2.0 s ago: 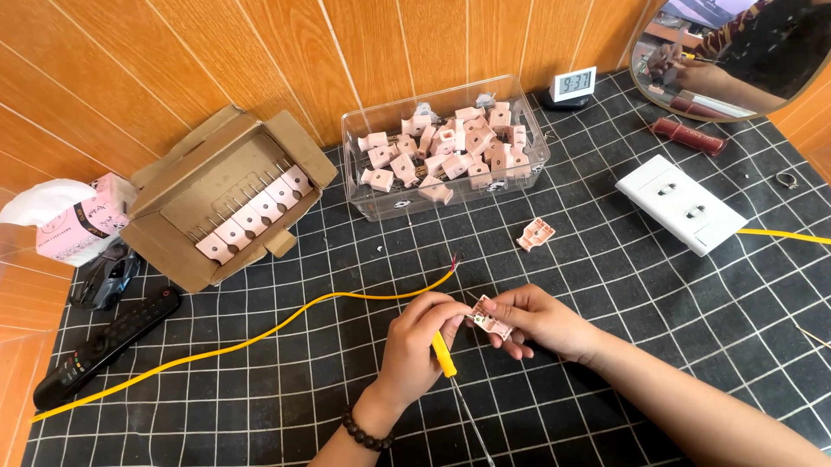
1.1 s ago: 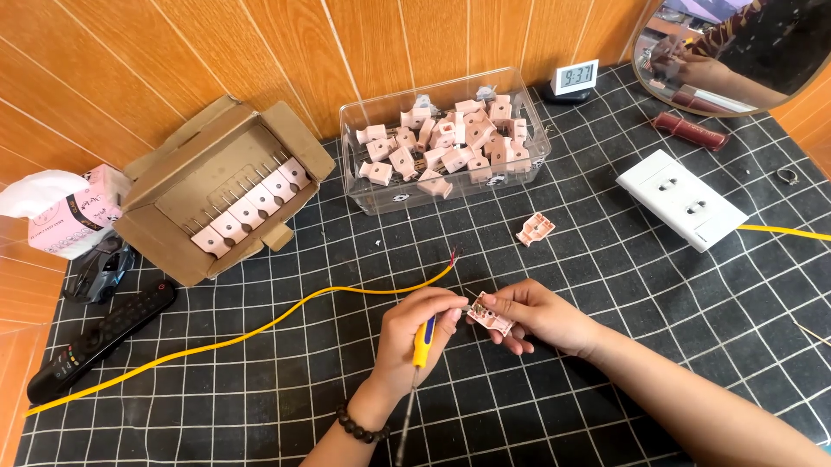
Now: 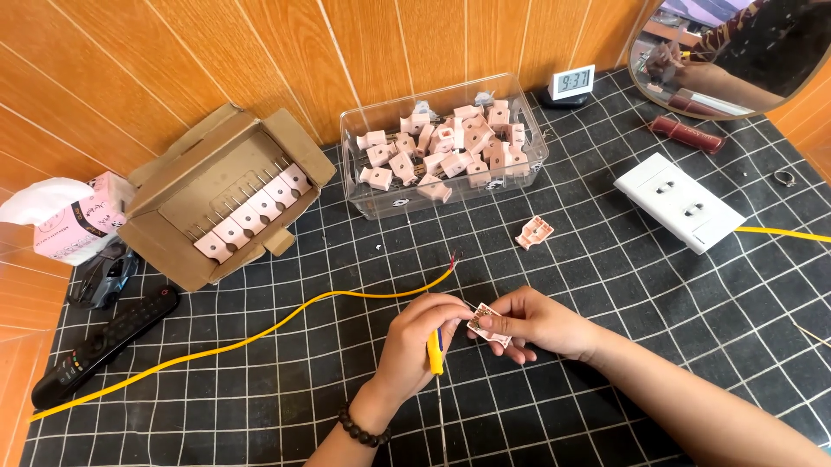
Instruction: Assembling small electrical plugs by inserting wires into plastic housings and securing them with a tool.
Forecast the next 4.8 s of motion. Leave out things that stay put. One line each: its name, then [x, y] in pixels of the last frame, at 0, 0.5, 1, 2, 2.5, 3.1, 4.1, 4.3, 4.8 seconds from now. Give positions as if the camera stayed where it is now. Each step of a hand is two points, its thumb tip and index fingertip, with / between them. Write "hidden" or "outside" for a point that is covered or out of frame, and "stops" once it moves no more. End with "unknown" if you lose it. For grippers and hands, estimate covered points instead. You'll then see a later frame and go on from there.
yellow-handled screwdriver: [438, 381] [401, 316] [441, 277] [447, 285] [450, 286] [455, 289] [427, 283] stops
pink plug body with metal prongs: [491, 326] [504, 284] [529, 249] [517, 253] [512, 256] [515, 252] [491, 289] [497, 283] [502, 277]
pink plug cover half: [534, 232] [534, 232] [534, 232] [534, 232] [534, 232] [534, 232] [468, 301] [469, 302] [472, 315]
left hand: [461, 321]/[473, 315] [432, 295]/[444, 290] [438, 303]/[432, 275] [444, 306]/[451, 294] [444, 307]/[437, 279] [441, 306]/[444, 284] [459, 313]/[460, 304] [480, 342]/[480, 325] [466, 331]/[480, 325]
right hand: [479, 323]/[482, 346] [499, 283]/[485, 296] [525, 243]/[515, 260] [511, 264]/[523, 285] [508, 265]/[528, 288] [512, 262]/[530, 285] [482, 294]/[467, 314] [493, 283]/[477, 289] [499, 276]/[485, 293]

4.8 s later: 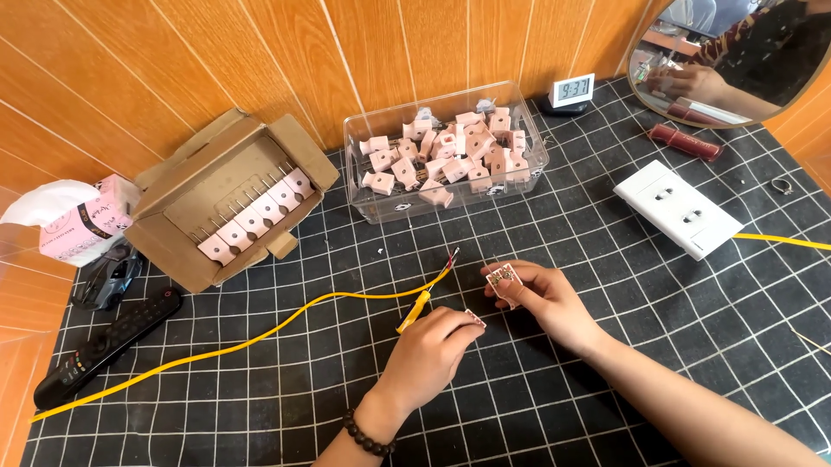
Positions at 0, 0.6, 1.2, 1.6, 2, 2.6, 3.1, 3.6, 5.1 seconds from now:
pink plug body with metal prongs: [504, 282] [494, 309] [497, 296] [493, 304] [490, 305] [500, 282] [486, 293] [483, 291] [485, 304]
pink plug cover half: [474, 319] [466, 312] [468, 299] [464, 305] [461, 305] [468, 312] [476, 310] stops
left hand: [467, 335]/[481, 329] [459, 314]/[462, 309] [475, 328]/[460, 284] [478, 326]/[457, 284] [470, 324]/[452, 281] [476, 332]/[466, 288] [478, 330]/[469, 292] [478, 329]/[472, 294] [483, 332]/[477, 296]
right hand: [500, 280]/[486, 297] [491, 310]/[467, 311] [495, 295]/[476, 308] [487, 304]/[473, 319] [484, 308]/[468, 318] [494, 284]/[481, 284] [497, 289]/[471, 284] [499, 284]/[469, 281] [479, 324]/[461, 302]

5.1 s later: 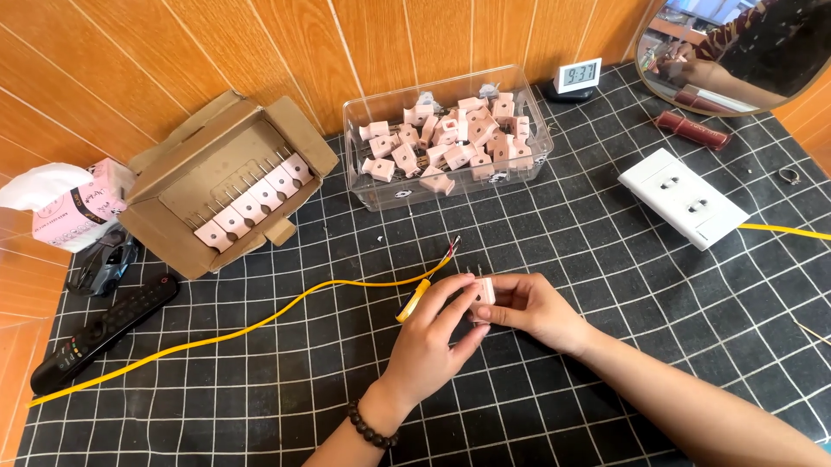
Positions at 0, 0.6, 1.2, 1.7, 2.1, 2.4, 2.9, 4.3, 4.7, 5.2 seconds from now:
yellow-handled screwdriver: [426, 282] [426, 282] [426, 282] [426, 282] [426, 282] [426, 282] [426, 282] [424, 281] [365, 267] [405, 257]
pink plug body with metal prongs: [486, 293] [488, 294] [486, 286] [487, 290] [486, 291] [488, 285] [488, 289] [527, 238] [562, 211] [562, 200]
pink plug cover half: [479, 294] [482, 295] [470, 294] [480, 294] [479, 294] [474, 290] [478, 294] [525, 241] [561, 213] [562, 203]
left hand: [484, 321]/[479, 285] [483, 319]/[484, 289] [472, 315]/[459, 278] [481, 317]/[480, 289] [480, 317]/[480, 287] [473, 315]/[463, 276] [478, 319]/[467, 282] [421, 290]/[421, 276] [380, 263]/[378, 275] [412, 277]/[401, 256]
right hand: [480, 314]/[462, 291] [478, 314]/[462, 286] [485, 315]/[466, 275] [482, 320]/[463, 283] [480, 319]/[462, 285] [484, 318]/[464, 277] [486, 326]/[463, 279] [525, 237]/[515, 241] [560, 211]/[550, 212] [556, 212]/[552, 202]

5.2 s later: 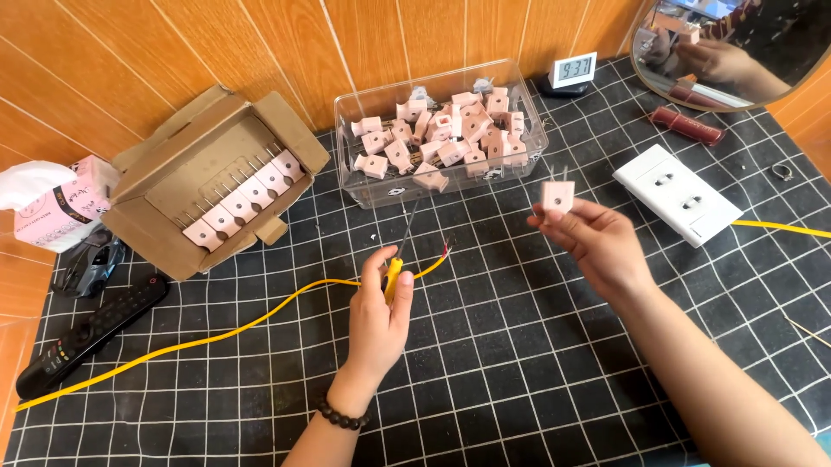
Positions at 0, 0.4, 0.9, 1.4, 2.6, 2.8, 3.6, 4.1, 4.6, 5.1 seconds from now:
yellow-handled screwdriver: [399, 256] [445, 271] [448, 289] [446, 290] [445, 290] [450, 291] stops
pink plug body with metal prongs: [557, 197] [525, 217] [510, 232] [505, 235] [502, 245] stops
pink plug cover half: [557, 200] [526, 221] [506, 236] [501, 239] [496, 248] stops
left hand: [406, 276]/[395, 255] [434, 291]/[437, 266] [442, 306]/[443, 285] [445, 302]/[444, 287] [434, 298]/[436, 284] [439, 297]/[453, 288] [438, 299]/[435, 278] [439, 301]/[452, 298] [438, 301]/[421, 263] [436, 299]/[436, 278]
right hand: [551, 209]/[547, 199] [524, 234]/[517, 216] [511, 254]/[501, 236] [505, 257]/[497, 238] [499, 265]/[500, 242] stops

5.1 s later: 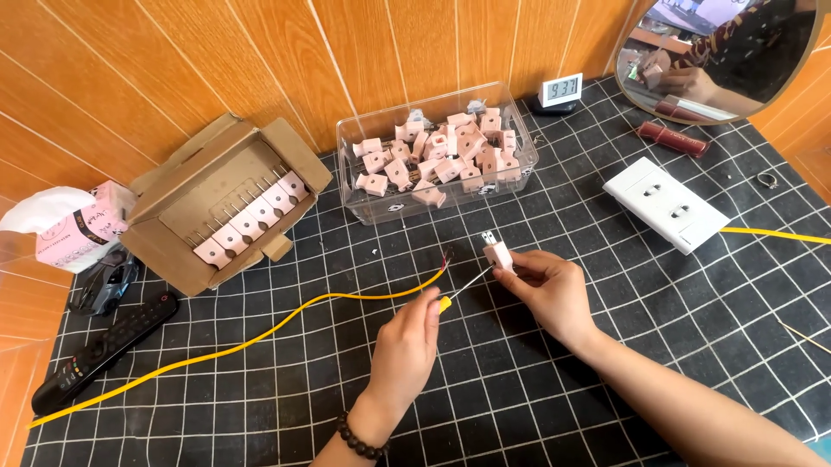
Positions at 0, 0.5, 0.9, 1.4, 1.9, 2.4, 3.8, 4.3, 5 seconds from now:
yellow-handled screwdriver: [451, 298] [450, 296] [450, 296] [451, 294] [452, 298] [455, 298] [459, 312] [460, 320] [468, 329]
pink plug cover half: [496, 258] [494, 260] [496, 259] [497, 258] [499, 256] [503, 255] [501, 250] [497, 259] [508, 272]
left hand: [437, 310]/[437, 290] [437, 310]/[440, 296] [438, 311]/[439, 294] [440, 312]/[442, 292] [436, 306]/[447, 293] [426, 294]/[463, 299] [454, 315]/[485, 326] [452, 314]/[489, 337] [460, 325]/[496, 328]
right hand: [497, 273]/[496, 254] [495, 276]/[495, 257] [497, 275]/[499, 254] [497, 275]/[497, 255] [499, 276]/[501, 250] [506, 273]/[511, 245] [507, 266]/[494, 251] [498, 279]/[495, 259] [503, 282]/[508, 265]

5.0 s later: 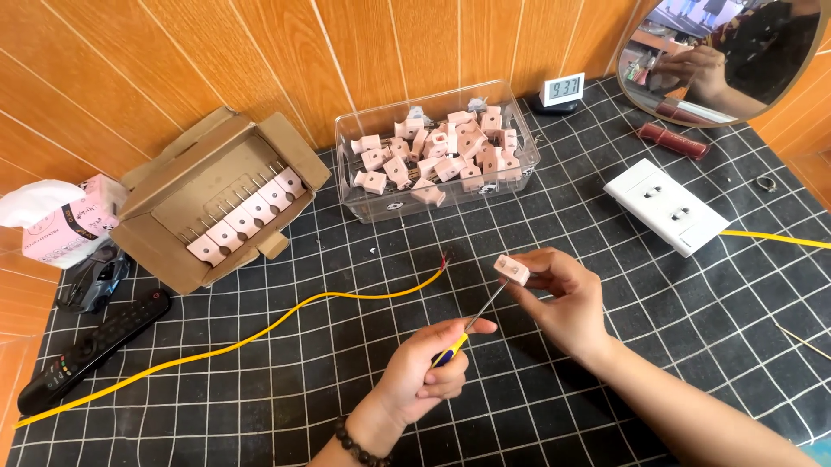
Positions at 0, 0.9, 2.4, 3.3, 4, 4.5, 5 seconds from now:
yellow-handled screwdriver: [467, 330] [462, 334] [468, 333] [465, 321] [450, 306] [440, 297] [433, 306]
pink plug body with metal prongs: [512, 269] [504, 273] [502, 276] [509, 265] [504, 283] [525, 251] [350, 254]
pink plug cover half: [509, 272] [502, 277] [499, 280] [505, 268] [500, 285] [521, 255] [347, 257]
left hand: [460, 325]/[496, 329] [461, 327]/[495, 322] [471, 338]/[495, 316] [464, 336]/[478, 304] [450, 331]/[473, 304] [443, 312]/[446, 288] [355, 267]/[343, 250]
right hand: [503, 282]/[509, 266] [499, 288]/[508, 275] [497, 293]/[503, 277] [504, 280]/[514, 270] [503, 293]/[518, 297] [508, 270]/[525, 256] [478, 329]/[469, 287]

